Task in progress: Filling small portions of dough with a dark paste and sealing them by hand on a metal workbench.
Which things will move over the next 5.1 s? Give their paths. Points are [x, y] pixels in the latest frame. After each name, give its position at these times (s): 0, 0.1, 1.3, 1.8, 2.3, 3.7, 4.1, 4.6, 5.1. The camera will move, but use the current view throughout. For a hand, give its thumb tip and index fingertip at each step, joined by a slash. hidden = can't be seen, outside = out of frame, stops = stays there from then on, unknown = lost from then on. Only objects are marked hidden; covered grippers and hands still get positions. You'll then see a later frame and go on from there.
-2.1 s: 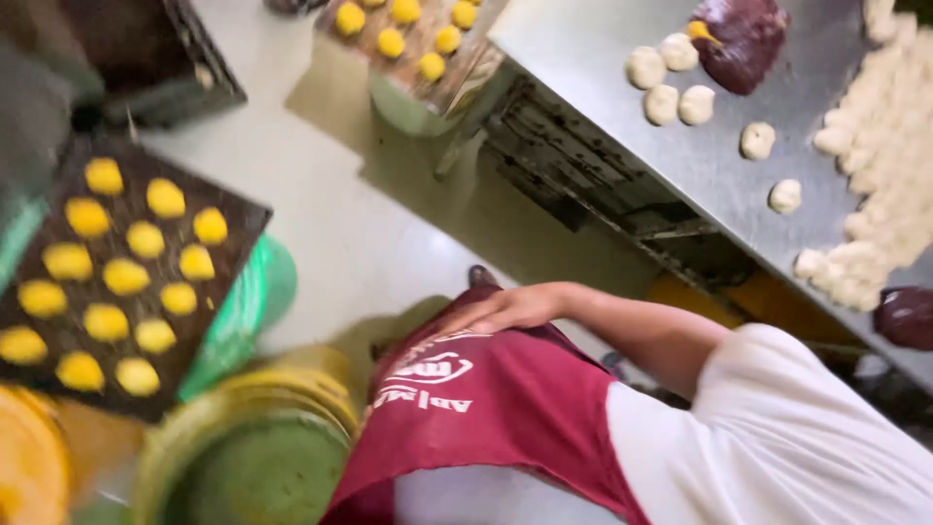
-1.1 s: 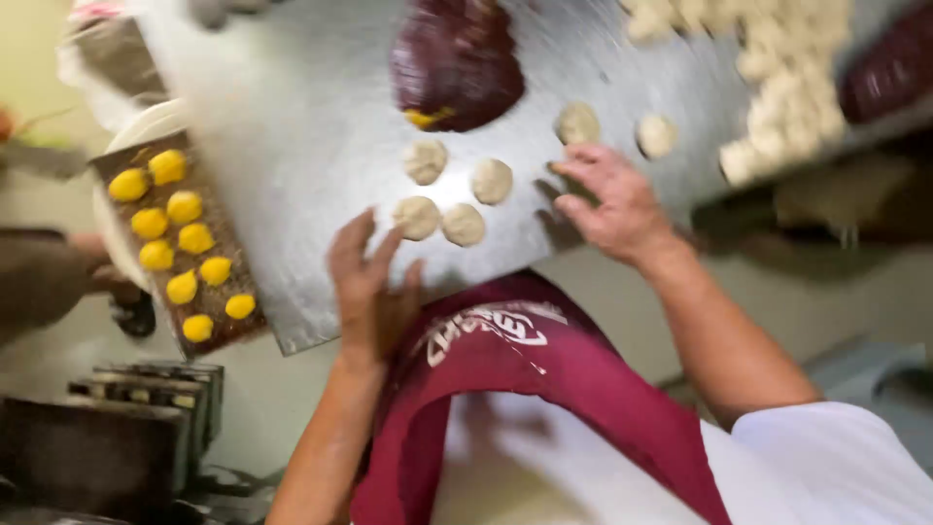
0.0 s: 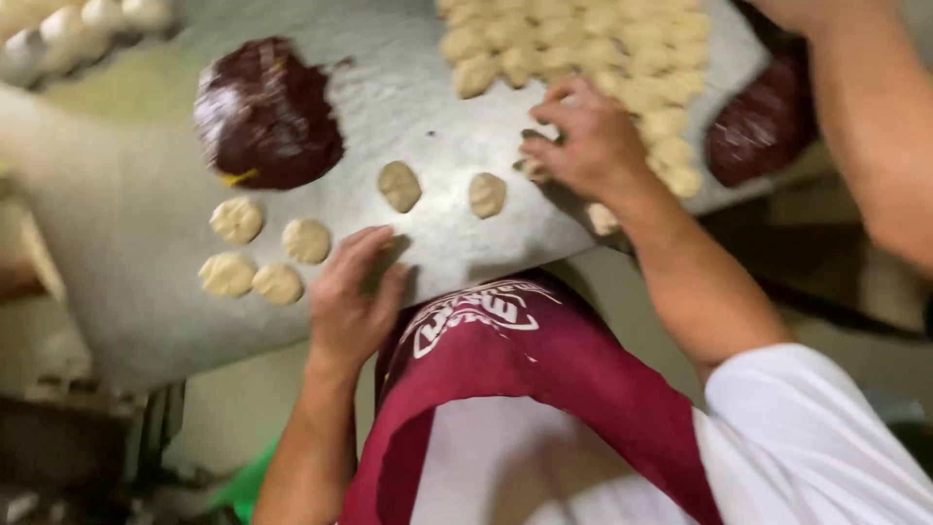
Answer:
round dough bun: [487, 194] [487, 194] [198, 304] [258, 280] [510, 182] [345, 298] [412, 261] [363, 204] [353, 201]
left hand: [399, 255]/[391, 223] [450, 236]/[451, 214] [154, 321]/[162, 303] [214, 306]/[225, 278] [456, 236]/[485, 174] [333, 318]/[339, 300] [400, 274]/[381, 257] [353, 238]/[337, 218] [423, 199]/[414, 185]
right hand: [519, 142]/[527, 108] [482, 117]/[495, 114] [321, 100]/[307, 98] [351, 154]/[350, 144] [542, 194]/[516, 166] [316, 305]/[296, 288] [482, 215]/[480, 193] [469, 82]/[488, 90] [483, 95]/[466, 90]

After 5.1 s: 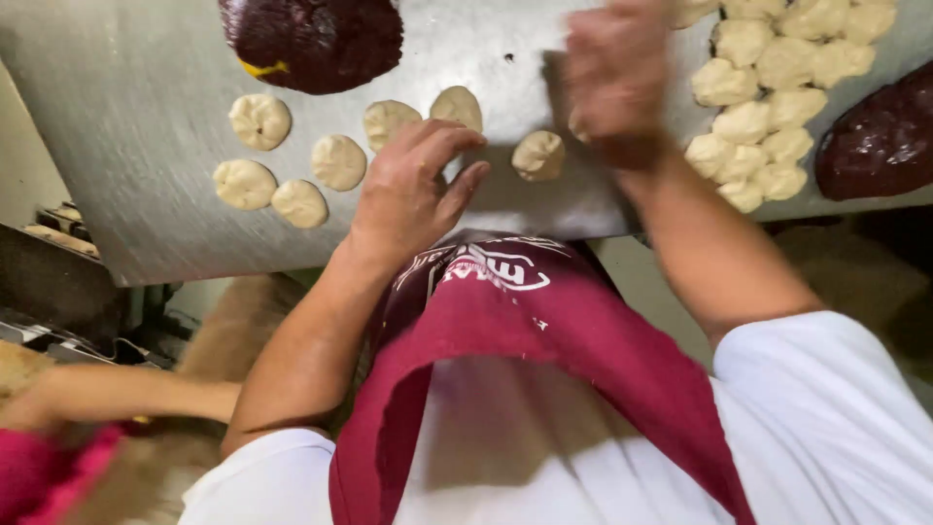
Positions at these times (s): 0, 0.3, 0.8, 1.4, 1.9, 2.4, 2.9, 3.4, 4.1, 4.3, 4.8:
round dough bun: hidden [597, 116] [281, 181] [361, 115] [446, 173] [460, 192] [458, 200] [452, 201] outside [451, 9] [451, 9]
round dough bun: hidden hidden hidden hidden hidden hidden hidden hidden [716, 155] [598, 136] [617, 133]
left hand: [487, 164]/[478, 142] [487, 178]/[484, 146] [192, 175]/[212, 161] [266, 120]/[305, 93] [426, 200]/[433, 152] [434, 246]/[434, 187] [414, 230]/[419, 205] [402, 240]/[400, 186] [484, 94]/[481, 35] [493, 160]/[488, 117] [607, 149]/[617, 143]
right hand: [586, 42]/[568, 31] [604, 114]/[592, 69] outside [243, 124]/[244, 90] [441, 212]/[441, 185] [454, 228]/[446, 204] [431, 226]/[419, 186] [439, 167]/[432, 152] [760, 169]/[752, 166] [590, 144]/[589, 120] [541, 2]/outside

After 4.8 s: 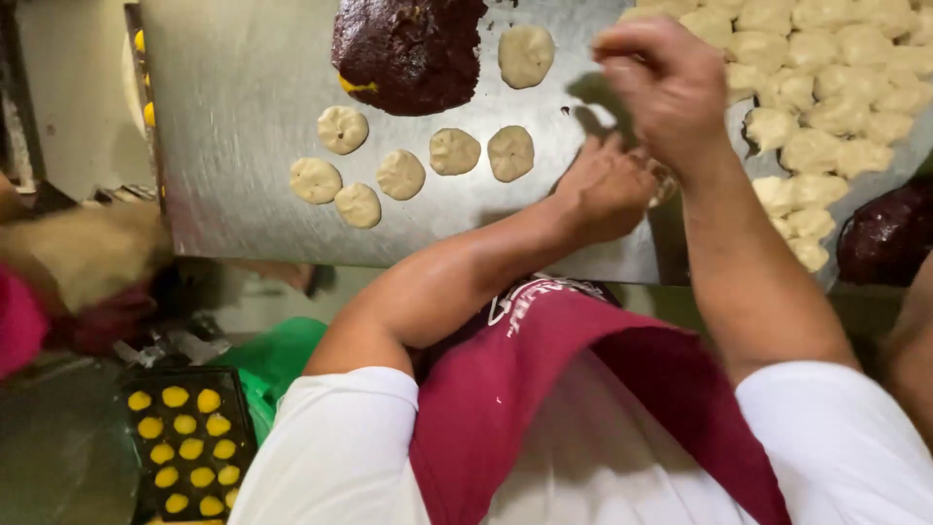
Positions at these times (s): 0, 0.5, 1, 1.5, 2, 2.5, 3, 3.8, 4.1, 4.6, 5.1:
round dough bun: [653, 178] [353, 203] [420, 153] [473, 188] [486, 212] [501, 223] [493, 225] [436, 214] [428, 210] stops
round dough bun: hidden hidden hidden hidden hidden hidden hidden hidden [620, 132] [450, 170] [375, 191]
left hand: [643, 190]/[651, 188] [332, 206]/[325, 176] [390, 156]/[401, 132] [467, 229]/[454, 170] [465, 236]/[461, 209] [467, 220]/[478, 193] [496, 241]/[486, 227] [446, 220]/[443, 206] [592, 140]/[573, 112] [463, 192]/[461, 167] [376, 203]/[375, 178]
right hand: [607, 52]/[598, 47] [486, 20]/[459, 23] [419, 170]/[386, 152] [490, 231]/[470, 195] [477, 229]/[479, 205] [506, 237]/[470, 202] [538, 174]/[542, 162] [570, 70]/[593, 95] outside outside outside

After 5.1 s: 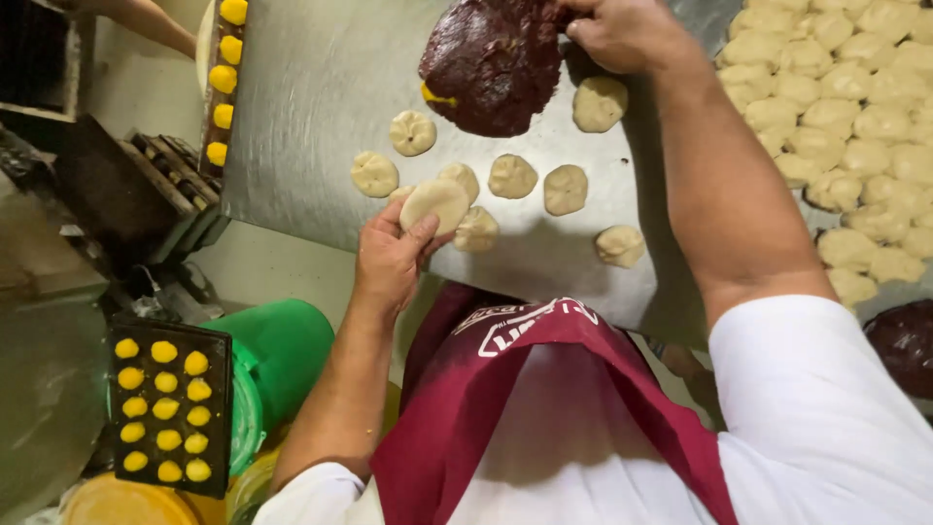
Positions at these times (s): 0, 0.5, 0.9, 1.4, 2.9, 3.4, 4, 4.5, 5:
dark paste mound with yellow smear: [493, 63] [493, 63] [493, 63] [493, 63] [493, 63] [514, 80] [506, 100] stops
round dough bun: [599, 104] hidden hidden hidden [584, 151] [555, 182] stops
round dough bun: [434, 206] [499, 142] [614, 257] [695, 294] [473, 174] stops
left hand: [435, 218]/[437, 193] [474, 140]/[508, 135] [616, 266]/[630, 231] [682, 285]/[687, 281] [423, 67]/[394, 22] [539, 78]/[509, 31] [655, 232]/[647, 152] [591, 346]/[586, 305] [544, 358]/[537, 324]
right hand: [568, 30]/[556, 10] [552, 104]/[541, 87] [644, 264]/[640, 252] [716, 305]/[713, 296] [594, 135]/[595, 118] unknown

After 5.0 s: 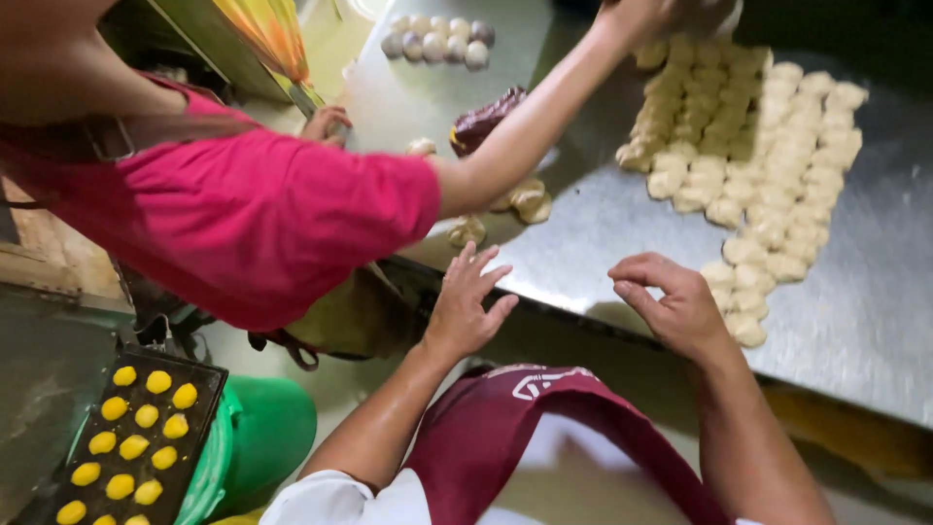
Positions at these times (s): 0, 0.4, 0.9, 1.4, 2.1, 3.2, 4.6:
dark paste mound with yellow smear: [485, 122] [485, 122] [498, 116] [485, 148] [561, 116] [554, 139] [554, 139]
left hand: [516, 300]/[510, 269] [460, 296]/[454, 265] [483, 209]/[466, 172] [484, 151]/[453, 143] [563, 164]/[561, 106] [441, 156]/[415, 146] [406, 245]/[422, 206]
right hand: [618, 283]/[610, 276] [584, 268]/[583, 255] [537, 96]/[535, 83] [428, 121]/[433, 126] [562, 110]/[569, 91] [520, 184]/[509, 162] [442, 242]/[446, 223]

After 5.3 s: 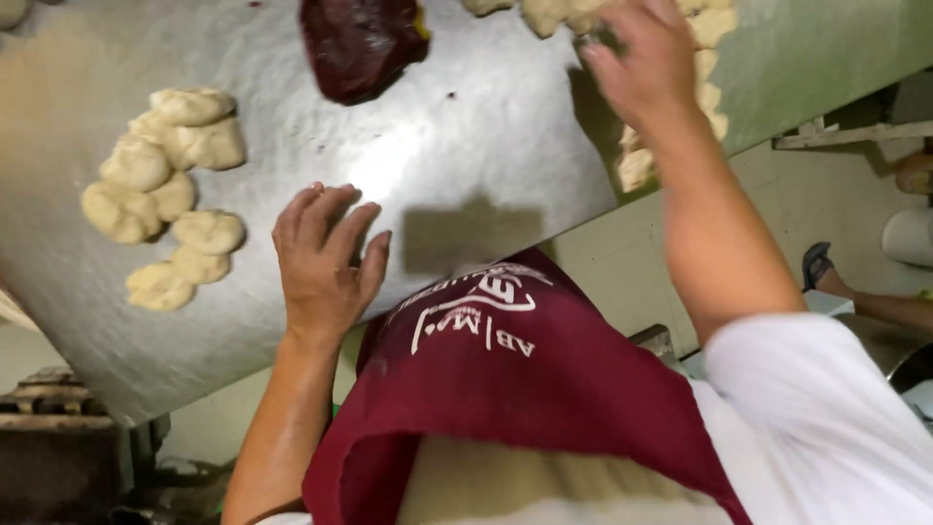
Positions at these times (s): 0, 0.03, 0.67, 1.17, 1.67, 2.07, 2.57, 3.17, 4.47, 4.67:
pale dough piece: hidden hidden [596, 19] [486, 299] [365, 220] [443, 250] [444, 218] [364, 232] [443, 195] [448, 197]
left hand: [381, 229]/[370, 211] [391, 222]/[378, 202] [394, 253]/[383, 228] [481, 318]/[483, 257] [362, 235]/[355, 184] [463, 285]/[438, 225] [449, 225]/[417, 197] [366, 232]/[351, 216] [441, 207]/[435, 203] [448, 183]/[425, 189]
right hand: [590, 57]/[590, 31] [587, 47]/[586, 22] [599, 39]/[588, 18] [501, 283]/[484, 280] [759, 119]/[730, 105] [507, 174]/[519, 166] [445, 79]/[437, 67] [461, 13]/outside [453, 188]/[421, 164] [467, 184]/[411, 169]

